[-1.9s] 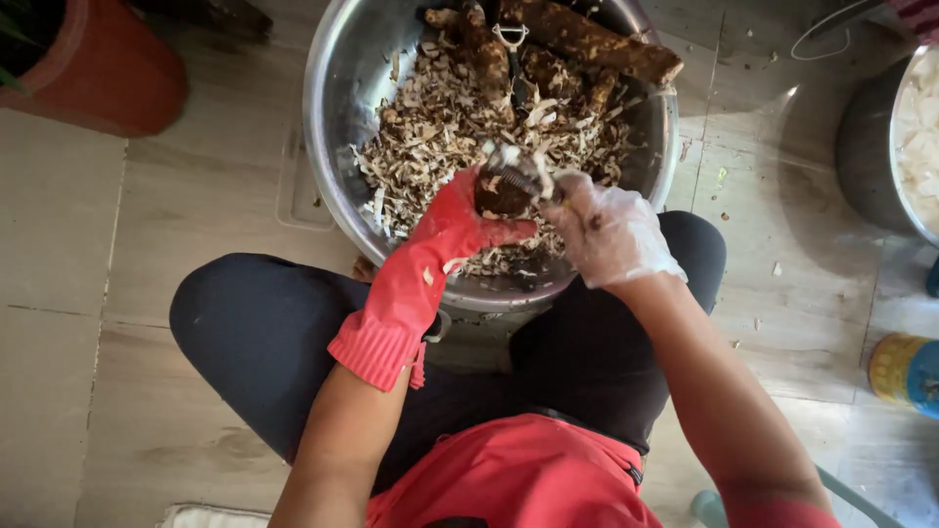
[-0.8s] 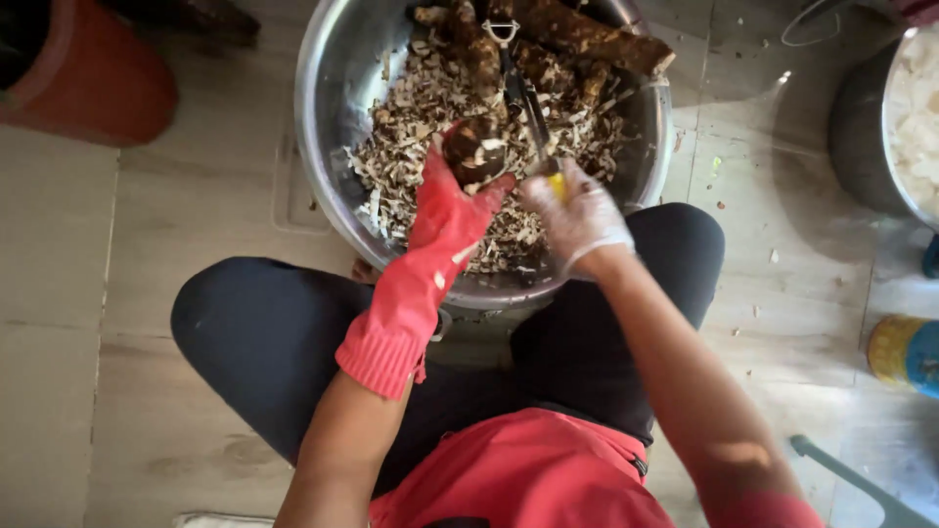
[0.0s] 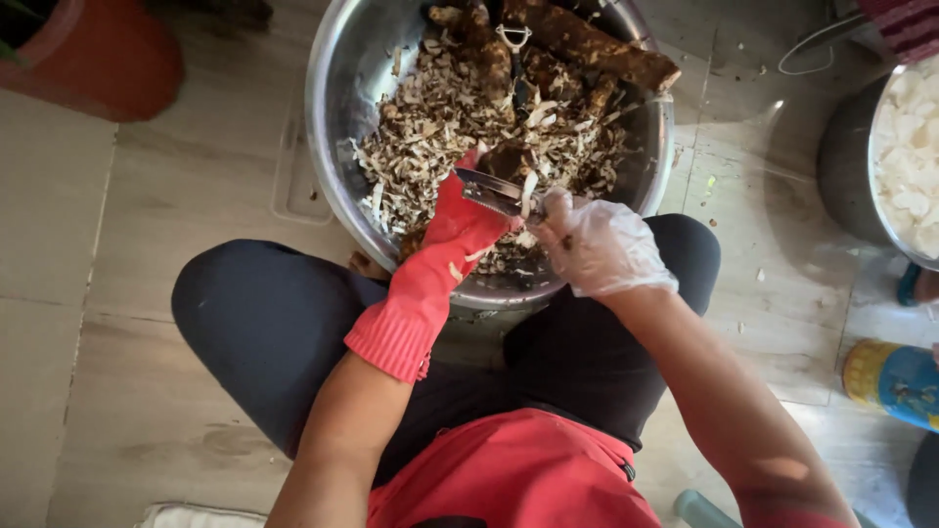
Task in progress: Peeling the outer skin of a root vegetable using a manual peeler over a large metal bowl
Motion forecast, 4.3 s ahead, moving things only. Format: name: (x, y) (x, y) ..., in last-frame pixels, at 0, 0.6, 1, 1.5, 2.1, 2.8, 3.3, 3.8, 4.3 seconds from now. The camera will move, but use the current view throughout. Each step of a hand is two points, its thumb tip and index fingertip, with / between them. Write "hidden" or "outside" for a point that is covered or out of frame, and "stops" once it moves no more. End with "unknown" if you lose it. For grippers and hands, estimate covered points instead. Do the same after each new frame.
long brown root vegetable: (496, 167) (512, 161) (507, 215) (492, 181) (473, 196) (462, 213) (474, 201) (481, 173) (487, 188)
metal peeler with yellow handle: (506, 198) (529, 177) (611, 117) (539, 204) (536, 209) (556, 172) (578, 170) (585, 162) (522, 166)
left hand: (474, 150)/(497, 151) (506, 156)/(509, 148) (560, 209)/(551, 162) (526, 203)/(507, 150) (534, 211)/(514, 150) (527, 209)/(504, 157) (522, 207)/(521, 150) (529, 192)/(511, 126) (514, 209)/(510, 146)
right hand: (538, 226)/(558, 207) (557, 199)/(580, 184) (626, 155)/(638, 145) (563, 232)/(589, 222) (566, 231)/(593, 197) (582, 186)/(607, 174) (581, 192)/(612, 189) (580, 187)/(599, 191) (539, 195)/(558, 185)

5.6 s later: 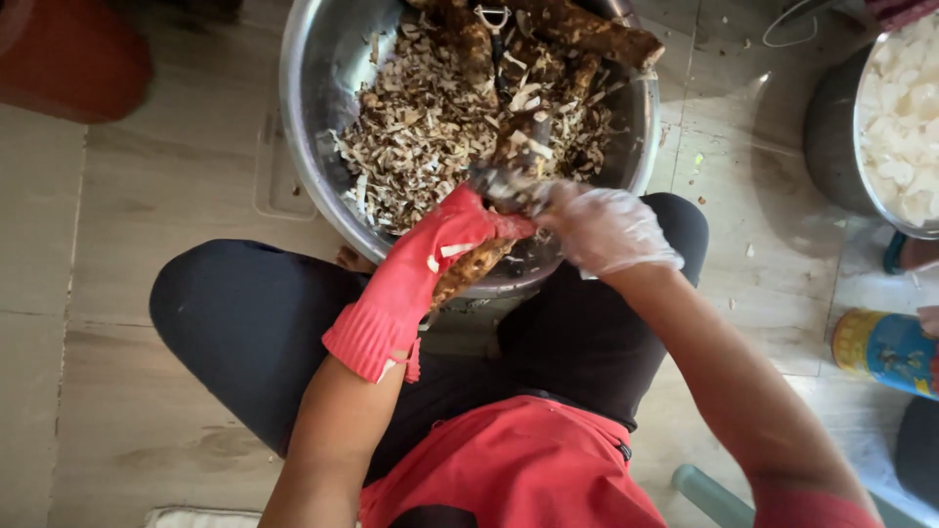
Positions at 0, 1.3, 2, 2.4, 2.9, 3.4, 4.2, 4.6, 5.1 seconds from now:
long brown root vegetable: (502, 198) (475, 211) (480, 214) (474, 211) (475, 211) (483, 220) (472, 218) (479, 222) (466, 225)
metal peeler with yellow handle: (518, 192) (498, 196) (511, 155) (520, 190) (533, 155) (543, 130) (522, 156) (512, 169) (524, 158)
left hand: (558, 226)/(518, 168) (477, 146)/(498, 162) (451, 151)/(492, 179) (456, 141)/(493, 160) (451, 154)/(501, 177) (468, 157)/(514, 206) (457, 172)/(497, 212) (461, 172)/(503, 205) (446, 163)/(490, 201)
right hand: (546, 217)/(569, 205) (547, 206)/(550, 196) (527, 200)/(540, 191) (534, 224)/(544, 216) (532, 191)/(552, 190) (549, 174)/(563, 168) (540, 184)/(558, 185) (534, 192)/(547, 186) (529, 189)/(547, 197)

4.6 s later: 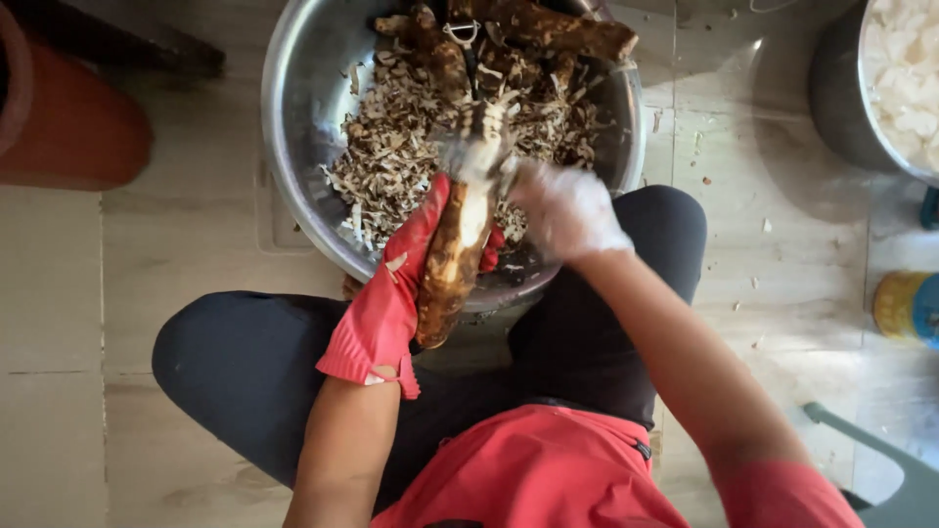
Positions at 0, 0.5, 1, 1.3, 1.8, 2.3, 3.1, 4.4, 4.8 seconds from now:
metal peeler with yellow handle: (491, 166) (501, 153) (480, 186) (462, 186) (535, 110) (495, 142) (515, 122) (506, 128) (515, 147)
left hand: (434, 182)/(485, 206) (425, 172)/(476, 202) (448, 187)/(486, 230) (454, 179)/(488, 216) (441, 185)/(484, 216) (443, 165)/(470, 165) (445, 185)/(468, 194) (434, 177)/(470, 199) (443, 188)/(471, 197)
right hand: (517, 185)/(531, 176) (511, 184)/(532, 188) (492, 207)/(513, 198) (501, 194)/(523, 191) (530, 140)/(549, 146) (506, 185)/(511, 179) (514, 150)/(531, 154) (516, 165)/(527, 172) (517, 167)/(527, 180)

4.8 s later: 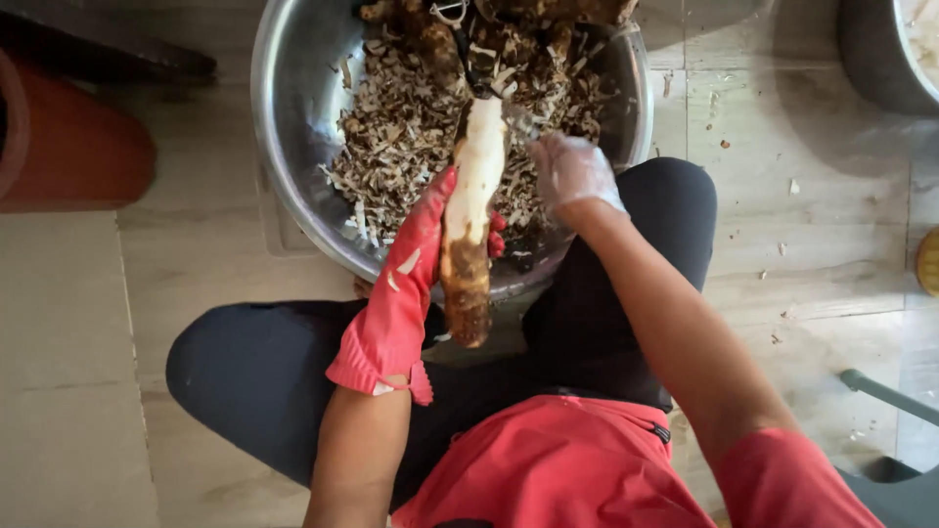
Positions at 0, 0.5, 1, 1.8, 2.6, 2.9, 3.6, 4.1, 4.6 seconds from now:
long brown root vegetable: (468, 220) (450, 221) (454, 233) (453, 223) (442, 232) (450, 219) (450, 222) (445, 226) (443, 222)
metal peeler with yellow handle: (522, 129) (452, 216) (496, 139) (499, 145) (512, 111) (499, 138) (495, 134) (485, 128) (495, 134)
left hand: (449, 178)/(479, 185) (420, 160)/(452, 162) (426, 165)/(472, 182) (411, 165)/(475, 211) (419, 172)/(466, 201) (433, 157)/(468, 174) (420, 171)/(463, 192) (414, 169)/(471, 196) (409, 171)/(467, 195)
right hand: (525, 150)/(537, 163) (496, 226)/(501, 216) (496, 176)/(513, 167) (514, 169)/(531, 161) (527, 132)/(536, 145) (509, 175)/(520, 179) (514, 168)/(532, 174) (489, 171)/(509, 172) (504, 170)/(522, 176)

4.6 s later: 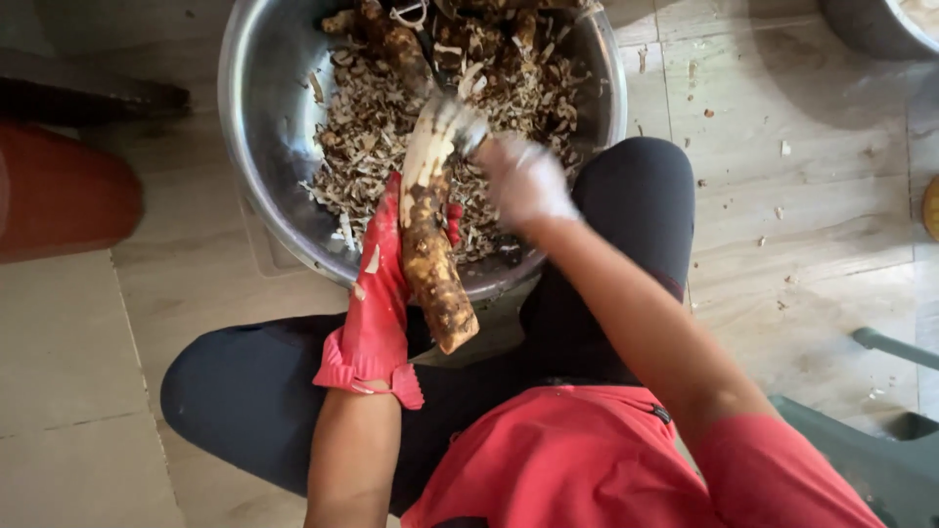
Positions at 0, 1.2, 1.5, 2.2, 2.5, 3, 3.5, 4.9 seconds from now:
metal peeler with yellow handle: (464, 129) (475, 111) (475, 111) (477, 106) (493, 89) (462, 126) (481, 101) (449, 175)
left hand: (385, 176)/(447, 193) (400, 177)/(418, 179) (393, 170)/(440, 185) (401, 174)/(442, 192) (381, 167)/(439, 177) (396, 168)/(454, 198) (387, 163)/(449, 196) (374, 153)/(442, 186)
right hand: (478, 164)/(497, 167) (481, 149)/(494, 163) (481, 142)/(490, 161) (509, 117)/(525, 129) (506, 126)/(520, 124) (476, 162)/(497, 154) (493, 144)/(510, 143) (482, 199)/(508, 187)

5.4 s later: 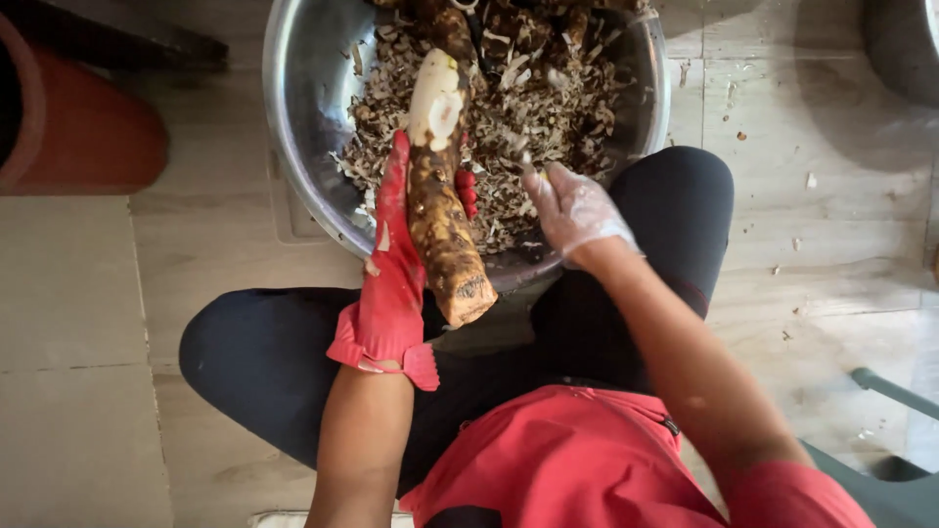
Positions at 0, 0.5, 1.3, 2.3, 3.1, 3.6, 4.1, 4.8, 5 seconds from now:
long brown root vegetable: (436, 191) (444, 195) (461, 188) (462, 191) (463, 195) (466, 190) (463, 191) (460, 196) (465, 189)
metal peeler with yellow handle: (521, 153) (488, 166) (487, 172) (490, 173) (503, 134) (503, 143) (474, 177) (526, 90) (572, 93)
left hand: (398, 139)/(461, 152) (396, 142)/(467, 172) (424, 136)/(463, 143) (425, 156)/(447, 150) (430, 153)/(443, 143) (432, 146)/(465, 153) (436, 157)/(414, 181) (441, 162)/(484, 165) (428, 160)/(473, 167)
right hand: (526, 181)/(540, 182) (502, 201)/(526, 213) (516, 206)/(540, 194) (521, 201)/(546, 191) (520, 178)/(540, 178) (533, 183)/(541, 180) (517, 190)/(513, 181) (539, 135)/(568, 128) (574, 140)/(584, 139)

